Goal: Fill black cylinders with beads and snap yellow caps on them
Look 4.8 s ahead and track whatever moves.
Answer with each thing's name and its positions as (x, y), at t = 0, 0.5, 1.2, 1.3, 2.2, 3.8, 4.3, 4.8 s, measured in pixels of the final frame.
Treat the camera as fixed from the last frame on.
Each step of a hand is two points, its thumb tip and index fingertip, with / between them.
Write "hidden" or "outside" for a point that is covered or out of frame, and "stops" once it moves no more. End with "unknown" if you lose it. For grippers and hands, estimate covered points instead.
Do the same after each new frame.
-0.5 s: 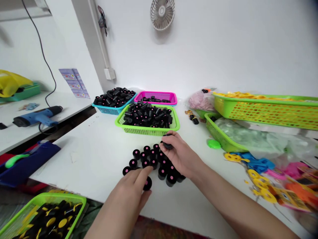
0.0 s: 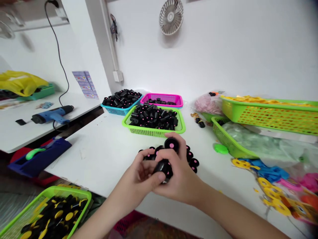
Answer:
handful of black cylinders with pink dots: (171, 146) (169, 144) (158, 158) (169, 138) hidden hidden hidden hidden
black cylinder with pink dot: (162, 171) (143, 196) (141, 186) hidden hidden hidden hidden hidden
black cylinder with pink dot: hidden hidden (150, 176) (161, 188) hidden hidden hidden hidden
cluster of black cylinders with pink dots: (169, 158) (169, 158) (169, 158) (169, 158) (161, 166) (170, 169) (170, 166) (170, 166)
left hand: (159, 169)/(155, 154) (142, 200)/(146, 188) (154, 186)/(155, 169) (161, 195)/(164, 178) (153, 187)/(158, 180) (161, 198)/(150, 153) unknown
right hand: (154, 178)/(158, 161) (165, 153)/(171, 151) (158, 154)/(155, 151) (168, 131)/(165, 126) (144, 141)/(147, 137) unknown

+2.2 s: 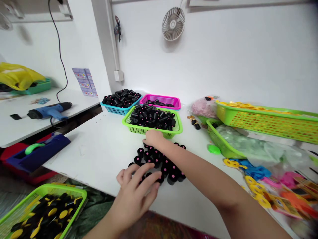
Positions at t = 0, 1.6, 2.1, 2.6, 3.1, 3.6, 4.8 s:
cluster of black cylinders with pink dots: (160, 163) (169, 165) (168, 164) (168, 164) (168, 164) (168, 164) (174, 166)
left hand: (153, 181)/(158, 174) (159, 192)/(150, 151) unknown

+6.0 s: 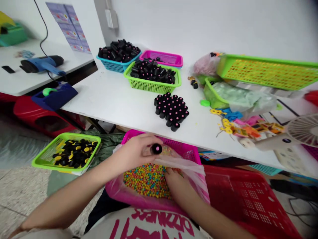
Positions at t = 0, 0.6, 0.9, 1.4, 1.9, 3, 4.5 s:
small pink scoop: (167, 172) (156, 178) (151, 177) hidden hidden (154, 181) hidden
black cylinder with pink dot: (156, 149) (144, 180) (147, 180) (139, 157) hidden (132, 109) (132, 109)
left hand: (158, 154)/(163, 145) (145, 186)/(150, 175) (149, 187)/(152, 176) (141, 160)/(144, 149) (149, 117)/(148, 106) (150, 190)/(154, 178) (143, 115)/(135, 100)
right hand: (172, 179)/(162, 178) (158, 181)/(153, 177) (163, 180)/(149, 175) (181, 184)/(172, 182) (165, 184)/(156, 180) (163, 181)/(150, 179) (161, 187)/(154, 186)

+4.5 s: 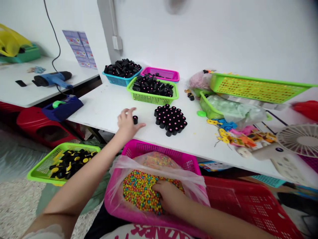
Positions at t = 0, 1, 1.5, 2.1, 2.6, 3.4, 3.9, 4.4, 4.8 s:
small pink scoop: hidden (159, 188) (161, 177) hidden hidden (155, 189) hidden hidden hidden
black cylinder with pink dot: hidden (149, 191) (149, 185) (126, 120) stops
black cylinder with pink dot: hidden hidden hidden hidden hidden (148, 193) (147, 186) (119, 119) (121, 117)
left hand: (145, 125)/(137, 111) (151, 203)/(153, 189) (153, 196)/(155, 182) (133, 123)/(121, 109) (159, 122)/(157, 118) (147, 202)/(152, 190) (145, 195)/(151, 181) (122, 123)/(118, 117) (156, 126)/(153, 116)
right hand: (163, 199)/(155, 199) (161, 192)/(153, 185) (166, 186)/(152, 181) (167, 196)/(157, 193) (161, 199)/(153, 197) (164, 191)/(150, 186) (171, 192)/(154, 184) (169, 195)/(161, 193) (161, 200)/(152, 196)

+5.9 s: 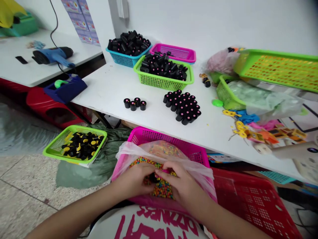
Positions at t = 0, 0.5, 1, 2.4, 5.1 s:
black cylinder with pink dot: (155, 177) (124, 111) (129, 103) stops
black cylinder with pink dot: hidden hidden hidden (143, 143) (130, 107)
left hand: (152, 186)/(161, 178) (129, 116)/(124, 103) (167, 119)/(165, 108) (145, 148)/(145, 138) (85, 150)/(86, 150)
right hand: (169, 177)/(155, 172) (187, 186)/(174, 181) (168, 184)/(159, 178) (189, 186)/(176, 182) unknown

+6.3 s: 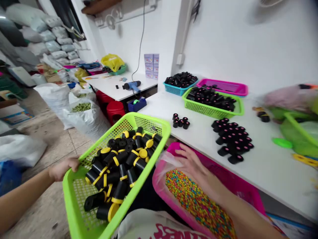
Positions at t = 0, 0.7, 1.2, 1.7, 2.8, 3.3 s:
green basket of yellow-capped cylinders: (120, 170) (184, 211) (196, 196) (192, 199) stops
black cylinder with yellow cap: hidden hidden hidden hidden (306, 183) outside
black cylinder with yellow cap: hidden hidden hidden hidden (216, 219) (238, 198)
right hand: (189, 158)/(182, 147) outside outside (212, 207)/(206, 189) (291, 180)/(302, 180) (289, 197)/(281, 178)

